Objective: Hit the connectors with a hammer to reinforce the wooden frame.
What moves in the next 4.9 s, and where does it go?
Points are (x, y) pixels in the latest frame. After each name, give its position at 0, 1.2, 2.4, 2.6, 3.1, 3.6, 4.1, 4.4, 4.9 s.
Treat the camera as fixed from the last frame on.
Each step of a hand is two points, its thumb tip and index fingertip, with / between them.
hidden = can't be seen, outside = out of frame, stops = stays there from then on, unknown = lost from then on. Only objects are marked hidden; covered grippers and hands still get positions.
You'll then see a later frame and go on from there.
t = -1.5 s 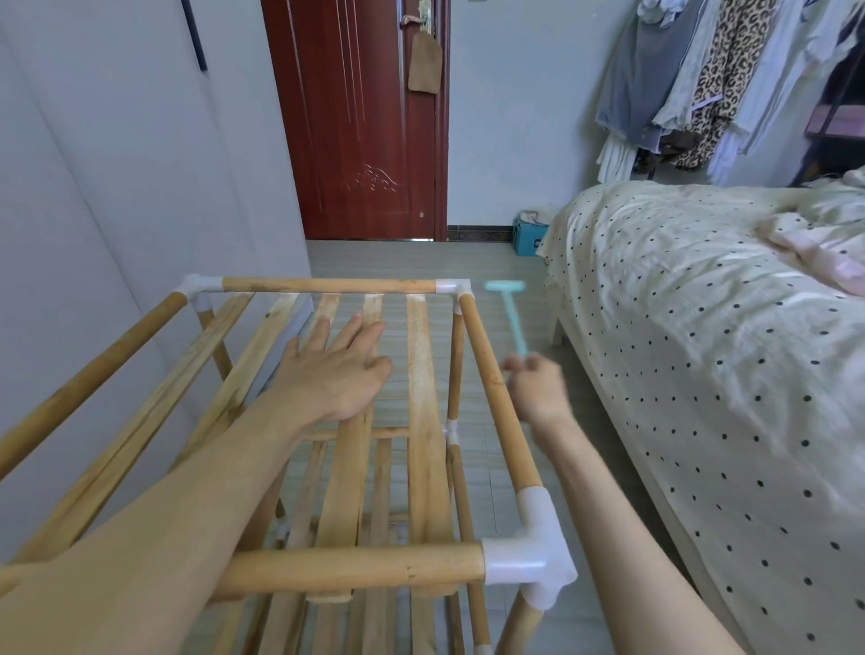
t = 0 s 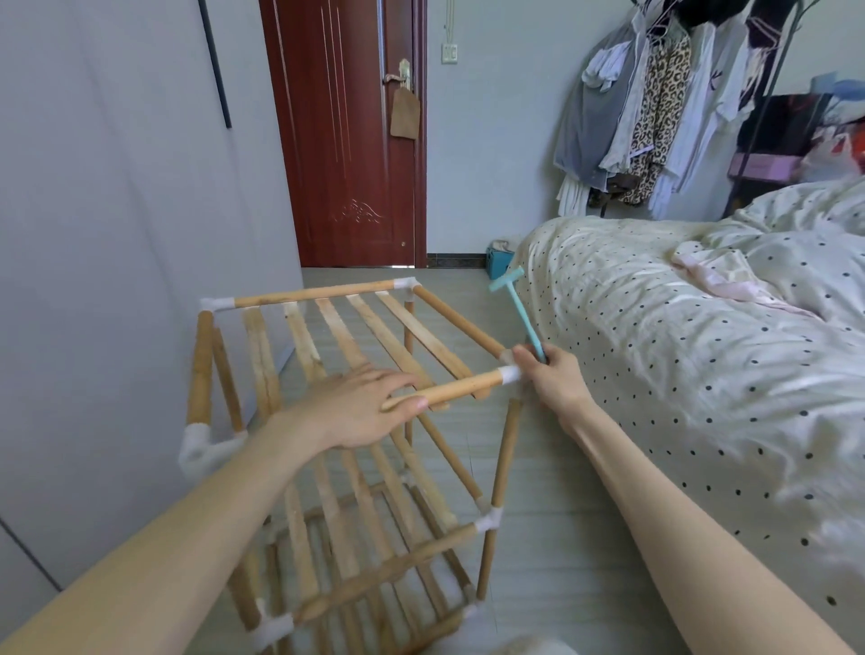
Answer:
wooden slatted rack with white connectors: (365, 466) (355, 466) (337, 454) (314, 449) stops
small teal hammer: (522, 311) (671, 380) (512, 305) (520, 314) (480, 335) (476, 329) (516, 331) (494, 333) (585, 353)
left hand: (429, 397)/(426, 378) (415, 378)/(415, 364) (458, 357)/(455, 373) (406, 365)/(409, 342) (389, 362)/(392, 340) stops
right hand: (515, 345)/(513, 358) (632, 405)/(616, 404) (494, 330)/(482, 337) (513, 352)/(508, 355) (483, 372)/(471, 368) (489, 362)/(481, 364) (492, 366)/(485, 365) (492, 372)/(481, 372) (521, 366)/(520, 360)

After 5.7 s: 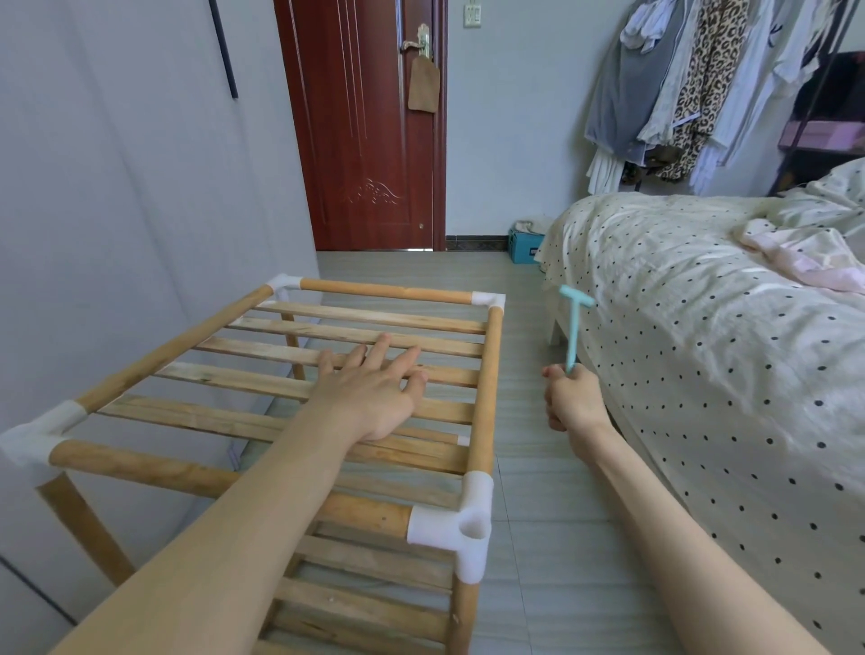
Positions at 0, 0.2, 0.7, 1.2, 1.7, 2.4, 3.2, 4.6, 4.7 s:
wooden slatted rack with white connectors: (335, 479) (330, 473) (364, 471) (357, 487) (363, 478) (366, 476) (365, 472) (383, 462) (381, 459)
small teal hammer: (573, 331) (555, 338) (564, 331) (604, 386) (711, 418) (640, 363) (734, 417) (563, 310) (568, 308)
left hand: (419, 367)/(419, 338) (420, 355)/(413, 329) (446, 350)/(443, 341) (418, 351)/(408, 361) (418, 346)/(411, 361) (416, 347)/(411, 361) (412, 348)/(412, 361) (421, 353)/(391, 394) (440, 368)/(425, 394)
right hand: (553, 370)/(541, 373) (546, 380)/(531, 384) (537, 366)/(527, 359) (630, 413)/(604, 433) (664, 453)/(656, 456) (655, 425)/(644, 448) (660, 434)/(648, 457) (541, 335)/(521, 350) (545, 335)/(528, 352)

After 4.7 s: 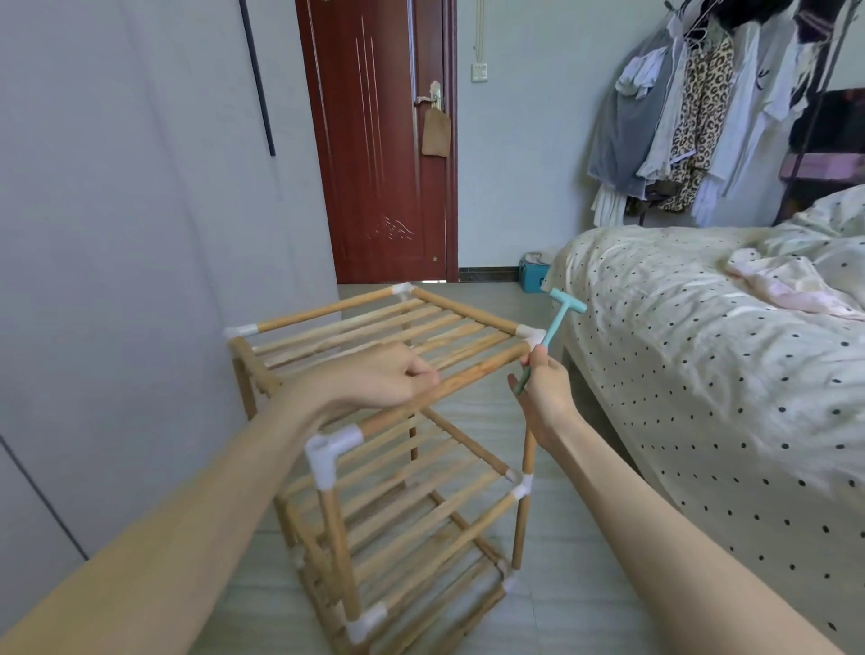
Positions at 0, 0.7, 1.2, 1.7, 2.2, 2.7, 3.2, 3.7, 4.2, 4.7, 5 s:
small teal hammer: (553, 328) (617, 362) (644, 369) (626, 366) (582, 401) (602, 472) (603, 498) (571, 465) (564, 464) (578, 431) (592, 430)
left hand: (446, 375)/(434, 397) (423, 387)/(426, 367) (426, 388)/(429, 368) (426, 386)/(428, 368) (426, 383)/(429, 388) (427, 376)/(427, 363) (432, 373)/(432, 361) stops
right hand: (535, 351)/(520, 365) (585, 368)/(562, 372) (587, 355)/(564, 353) (576, 369)/(560, 374) (577, 420)/(561, 436) (572, 483)/(553, 481) (555, 500)/(550, 496) (560, 478)/(549, 478) (564, 490)/(555, 508) (571, 472)/(560, 484) (578, 472)/(568, 485)

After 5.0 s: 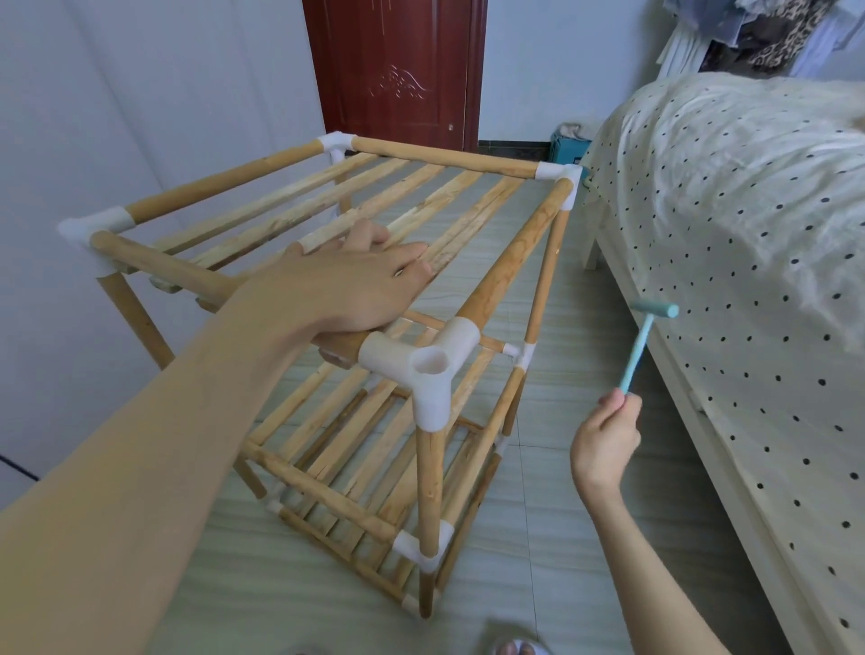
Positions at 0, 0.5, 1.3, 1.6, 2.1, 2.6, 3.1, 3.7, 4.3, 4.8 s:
wooden slatted rack with white connectors: (372, 358) (369, 359) (361, 372) (378, 369) (422, 354) (429, 357) (436, 356) (440, 353) stops
small teal hammer: (638, 347) (586, 355) (508, 323) (587, 246) (650, 430) (595, 456) (595, 437) (619, 452) (745, 529) (633, 467)
left hand: (430, 253)/(431, 240) (428, 253)/(430, 240) (354, 177)/(379, 189) (306, 241)/(313, 257) (405, 272)/(378, 286) (397, 267)/(369, 267) (399, 265)/(365, 271) stops
right hand: (610, 398)/(593, 411) (584, 398)/(573, 414) (510, 362)/(474, 401) (576, 338)/(553, 342) (652, 479)/(634, 496) (605, 497)/(604, 522) (594, 485)/(594, 505) (621, 493)/(611, 497) (673, 498)/(661, 494) (635, 495)/(623, 496)

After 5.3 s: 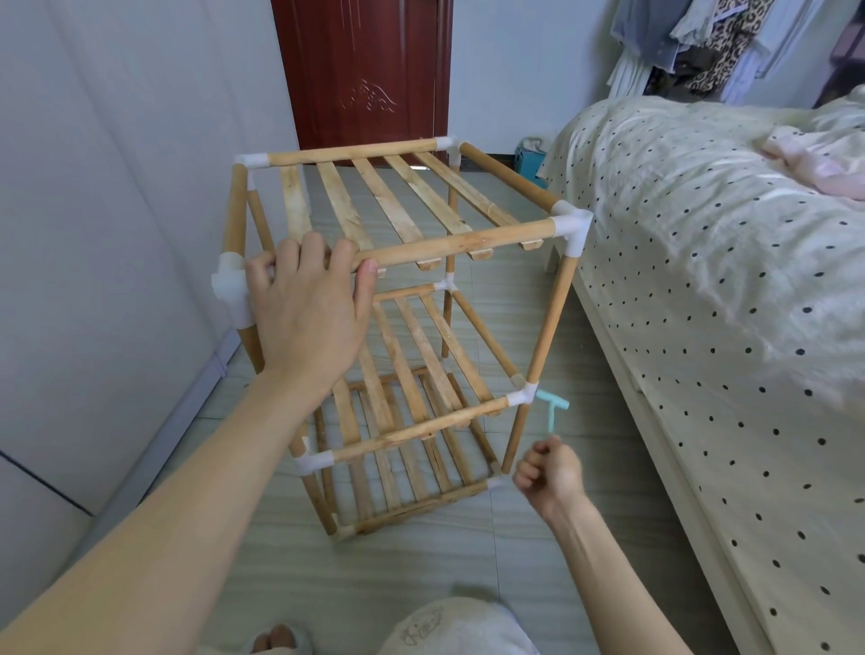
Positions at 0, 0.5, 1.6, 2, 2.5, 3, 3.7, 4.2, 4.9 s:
wooden slatted rack with white connectors: (399, 324) (399, 331) (362, 318) (370, 316) (367, 318) (365, 320) (364, 319) (364, 321) (360, 329)
small teal hammer: (551, 413) (461, 378) (557, 438) (627, 472) (599, 457) (514, 483) (496, 441) (494, 447) (441, 427)
left hand: (364, 254)/(337, 263) (402, 250)/(397, 241) (449, 266)/(443, 249) (450, 260)/(448, 240) (449, 263)/(447, 242) (447, 258)/(448, 238) (450, 259)/(448, 243) (450, 258)/(450, 238) (412, 275)/(440, 232)
right hand: (551, 443)/(546, 450) (450, 394)/(437, 392) (586, 461)/(573, 480) (583, 475)/(577, 480) (563, 478)/(557, 485) (525, 528)/(526, 541) (513, 468)/(518, 487) (506, 470)/(510, 488) (464, 460)/(465, 468)

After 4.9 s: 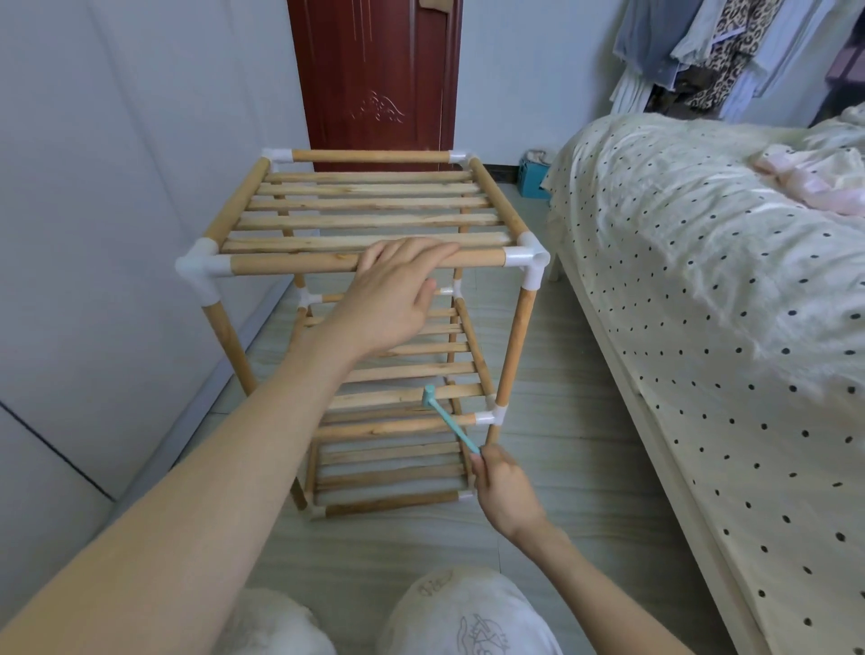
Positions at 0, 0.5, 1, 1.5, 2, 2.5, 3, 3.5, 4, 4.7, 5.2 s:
small teal hammer: (450, 420) (394, 421) (497, 402) (534, 433) (624, 473) (593, 451) (591, 459) (515, 443) (496, 432) (477, 425) (466, 447)
left hand: (431, 274)/(457, 235) (230, 281)/(229, 254) (451, 306)/(469, 263) (472, 258)/(474, 244) (449, 270)/(443, 247) (454, 270)/(446, 243) (455, 271)/(446, 246) (460, 270)/(451, 245) (460, 270)/(451, 243) (460, 268)/(451, 246) (458, 265)/(455, 239)
right hand: (472, 451)/(472, 460) (422, 430)/(428, 426) (504, 434)/(488, 451) (557, 463)/(541, 482) (557, 467)/(553, 469) (553, 475)/(554, 479) (563, 483)/(563, 488) (510, 483)/(506, 501) (499, 462)/(503, 475) (496, 458)/(499, 475) (487, 467)/(491, 478)

